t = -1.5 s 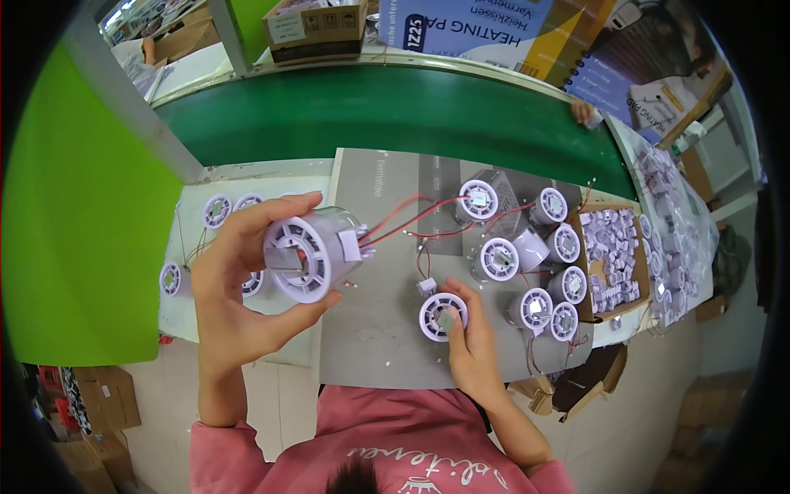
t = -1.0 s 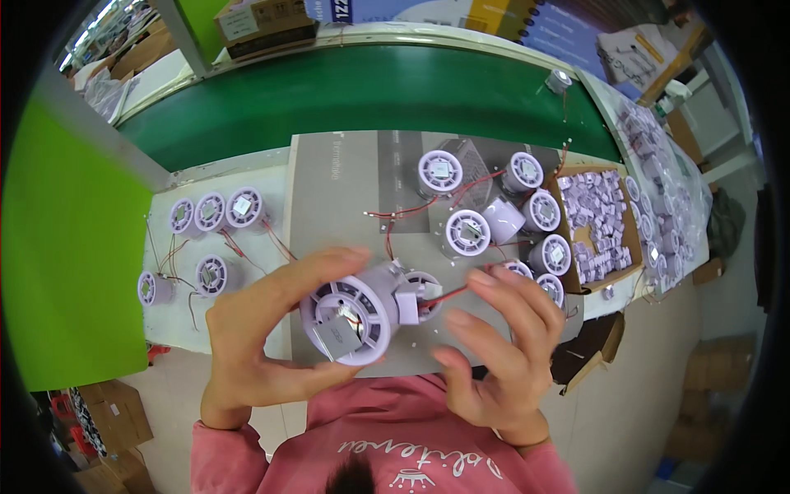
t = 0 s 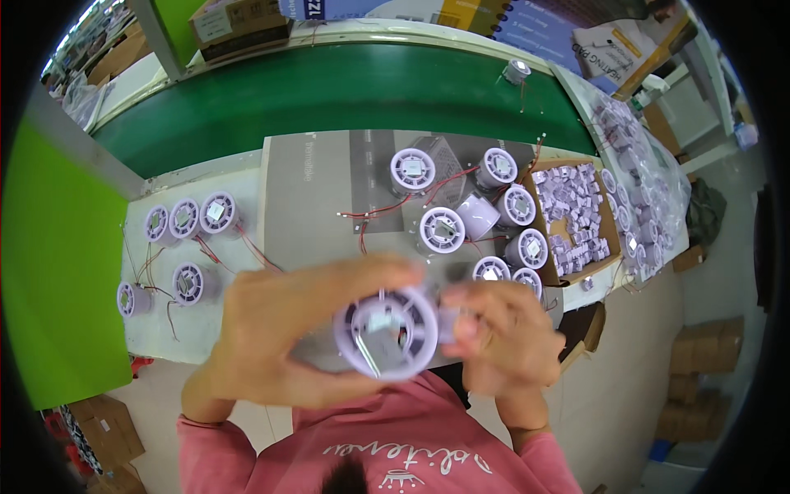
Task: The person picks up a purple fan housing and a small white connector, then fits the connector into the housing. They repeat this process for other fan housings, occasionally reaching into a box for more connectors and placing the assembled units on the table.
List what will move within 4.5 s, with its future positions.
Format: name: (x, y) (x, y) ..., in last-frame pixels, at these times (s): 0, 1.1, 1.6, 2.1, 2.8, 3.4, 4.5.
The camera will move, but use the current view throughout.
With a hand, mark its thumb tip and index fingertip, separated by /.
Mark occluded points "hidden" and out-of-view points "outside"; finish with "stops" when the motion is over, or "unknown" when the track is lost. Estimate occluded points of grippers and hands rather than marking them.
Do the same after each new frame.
purple fan housing with wires: (388, 331) hidden (208, 112) stops
purple fan housing with wires: (516, 72) hidden hidden (375, 198) hidden hidden hidden
small pale purple connector: hidden hidden hidden (600, 246) (497, 340) (432, 353) (390, 334)
left hand: (394, 360)/(403, 268) (390, 91)/(384, 50) (488, 88)/(487, 57) (300, 237)/(303, 189) (321, 334)/(325, 323) (355, 350)/(366, 347) (364, 344)/(347, 365)
right hand: (433, 324)/(453, 312) (550, 255)/(554, 242) (548, 253)/(554, 236) (609, 257)/(600, 225) (502, 362)/(500, 307) (427, 370)/(430, 333) (400, 337)/(385, 318)

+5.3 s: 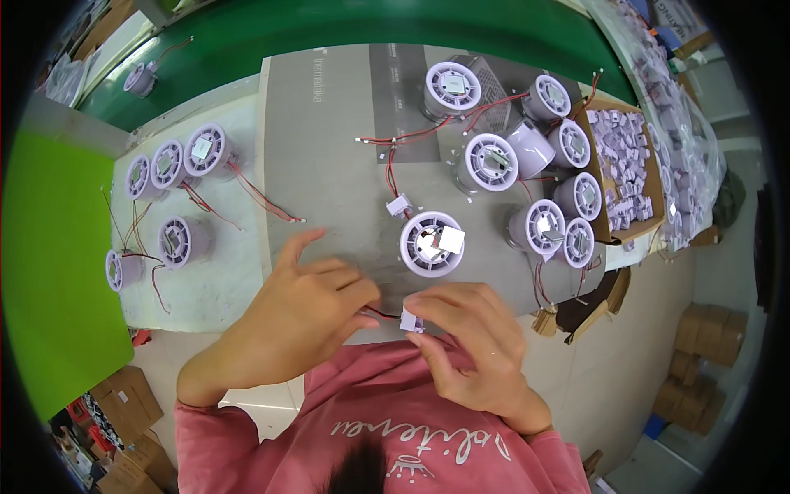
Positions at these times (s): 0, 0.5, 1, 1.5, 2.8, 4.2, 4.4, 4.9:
purple fan housing with wires: hidden (304, 307) (324, 323) (353, 330) (387, 332) (187, 62) stops
purple fan housing with wires: hidden hidden hidden hidden (613, 13) hidden hidden (496, 11)
small pale purple connector: (412, 320) (379, 305) (366, 317) (400, 323) (460, 335) hidden hidden hidden
small pale purple connector: hidden hidden hidden hidden hidden hidden (602, 185) (625, 171)
left hand: (372, 323)/(372, 299) (306, 352)/(314, 270) (323, 372)/(330, 283) (354, 397)/(353, 292) (402, 372)/(418, 281) (590, 19)/outside (602, 22)/(592, 2) (389, 86)/(406, 21)
right hand: (421, 331)/(414, 304) (391, 319)/(388, 299) (376, 331)/(373, 305) (401, 340)/(405, 316) (447, 338)/(453, 323) (599, 193)/(607, 164) (598, 193)/(609, 176) (618, 185)/(623, 161)

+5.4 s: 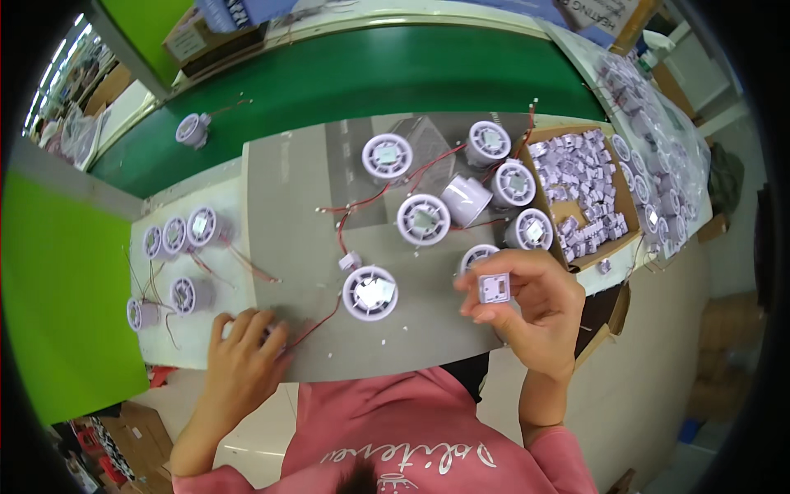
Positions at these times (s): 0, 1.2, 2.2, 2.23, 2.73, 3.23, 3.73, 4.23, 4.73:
purple fan housing with wires: (262, 340) (243, 336) (243, 336) (243, 336) (254, 343) (266, 350) (270, 356) (279, 375) (300, 381)
small pale purple connector: (494, 288) (357, 340) (358, 347) (359, 347) (345, 364) (332, 353) (325, 357) (353, 374) (367, 385)
left hand: (281, 357)/(277, 334) (341, 353)/(342, 353) (344, 355)/(337, 352) (344, 356)/(337, 352) (326, 358)/(326, 323) (280, 369)/(301, 319) (307, 394)/(298, 328) (330, 422)/(309, 346) (342, 423)/(327, 349)
right hand: (470, 311)/(476, 265) (377, 341)/(352, 324) (365, 358)/(358, 330) (365, 359)/(358, 332) (362, 376)/(342, 343) (352, 370)/(328, 332) (334, 368)/(329, 349) (354, 392)/(356, 368) (365, 399)/(365, 380)

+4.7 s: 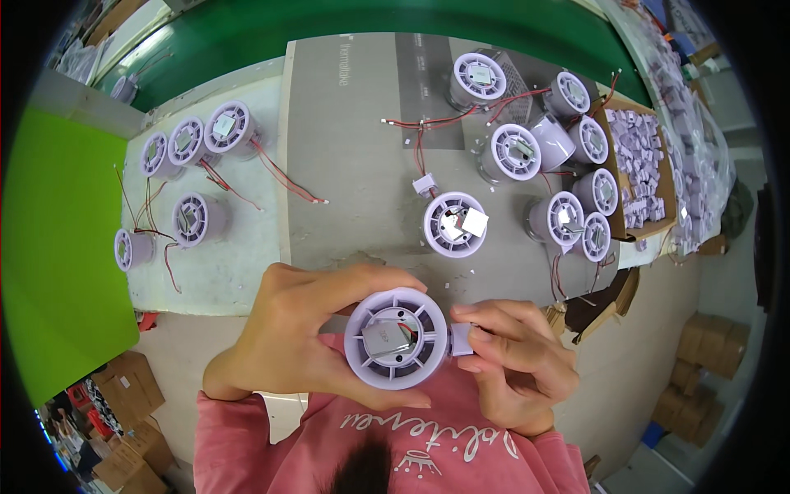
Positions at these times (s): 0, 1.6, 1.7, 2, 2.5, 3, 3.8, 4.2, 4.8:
purple fan housing with wires: (397, 337) (339, 270) (338, 270) (354, 264) stops
small pale purple connector: (462, 338) (649, 234) (648, 234) (648, 236) hidden hidden hidden hidden hidden
small pale purple connector: hidden hidden hidden hidden hidden (601, 209) (478, 248) (470, 262) (452, 276)
left hand: (418, 388)/(414, 291) (323, 268)/(338, 233) (323, 267)/(337, 238) (323, 252)/(333, 249) (370, 245)/(374, 235) (392, 246)/(396, 240) (424, 270)/(423, 269) (426, 279)/(420, 282) (431, 278)/(423, 256)
right hand: (445, 355)/(466, 332) (652, 242)/(654, 238) (650, 239)/(653, 235) (648, 249)/(656, 238) (605, 186)/(617, 186) (607, 233)/(603, 176) (488, 260)/(470, 218) (449, 285)/(453, 229) (443, 288)/(440, 246)

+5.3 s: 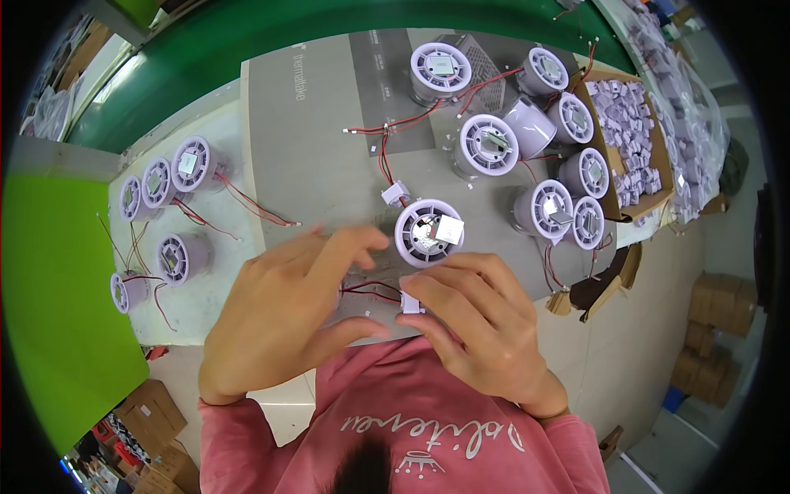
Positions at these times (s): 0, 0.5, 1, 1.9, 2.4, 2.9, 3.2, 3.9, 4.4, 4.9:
purple fan housing with wires: (333, 300) (314, 296) (327, 327) (355, 330) (368, 316) (319, 297) (153, 145) (187, 75) (148, 97) (148, 97)
purple fan housing with wires: (569, 4) (569, 4) (569, 4) (569, 4) (569, 4) (569, 4) (569, 4) (569, 4) outside outside
small pale purple connector: (411, 303) (373, 309) (380, 322) (409, 325) (430, 327) (402, 302) (201, 70) hidden hidden hidden
left hand: (382, 328)/(372, 254) (314, 323)/(334, 263) (346, 395)/(335, 283) (384, 381)/(359, 282) (384, 346)/(378, 260) (376, 342)/(338, 235) (195, 157)/(153, 62) (202, 52)/(201, 12) outside (353, 5)/outside
right hand: (425, 314)/(416, 283) (390, 322)/(381, 296) (389, 336)/(388, 312) (409, 335)/(410, 319) (440, 335)/(472, 307) (525, 295)/(571, 266) (651, 220)/(664, 210) (645, 195)/(644, 186) (687, 191)/(680, 167) (685, 215)/(691, 184)

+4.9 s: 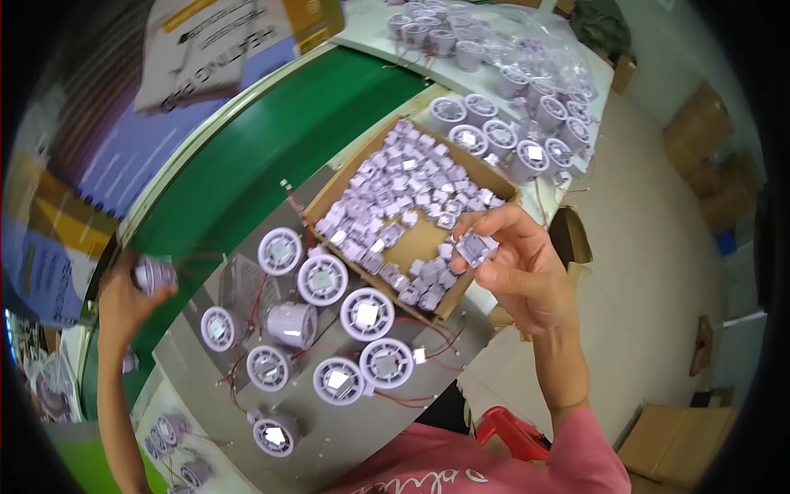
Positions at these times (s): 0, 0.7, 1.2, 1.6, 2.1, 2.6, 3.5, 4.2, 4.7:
purple fan housing with wires: (154, 274) (228, 461) hidden hidden hidden hidden (291, 473) (282, 473) (300, 476)
small pale purple connector: (475, 248) (282, 433) (278, 462) (277, 459) (274, 456) (274, 467) (297, 465) (267, 474) (270, 479)
left hand: (170, 291)/(143, 259) (257, 464)/(238, 451) (272, 467)/(281, 455) (255, 454)/(260, 447) (259, 471)/(264, 467) (267, 478)/(271, 477) outside/(271, 466) outside/(243, 464) outside/(245, 468)
right hand: (483, 282)/(475, 228) (292, 441)/(268, 421) (286, 476)/(260, 463) (278, 467)/(257, 445) (276, 463)/(263, 442) (281, 473)/(256, 459) (311, 469)/(290, 456) (277, 478)/(260, 469) (281, 487)/(259, 475)

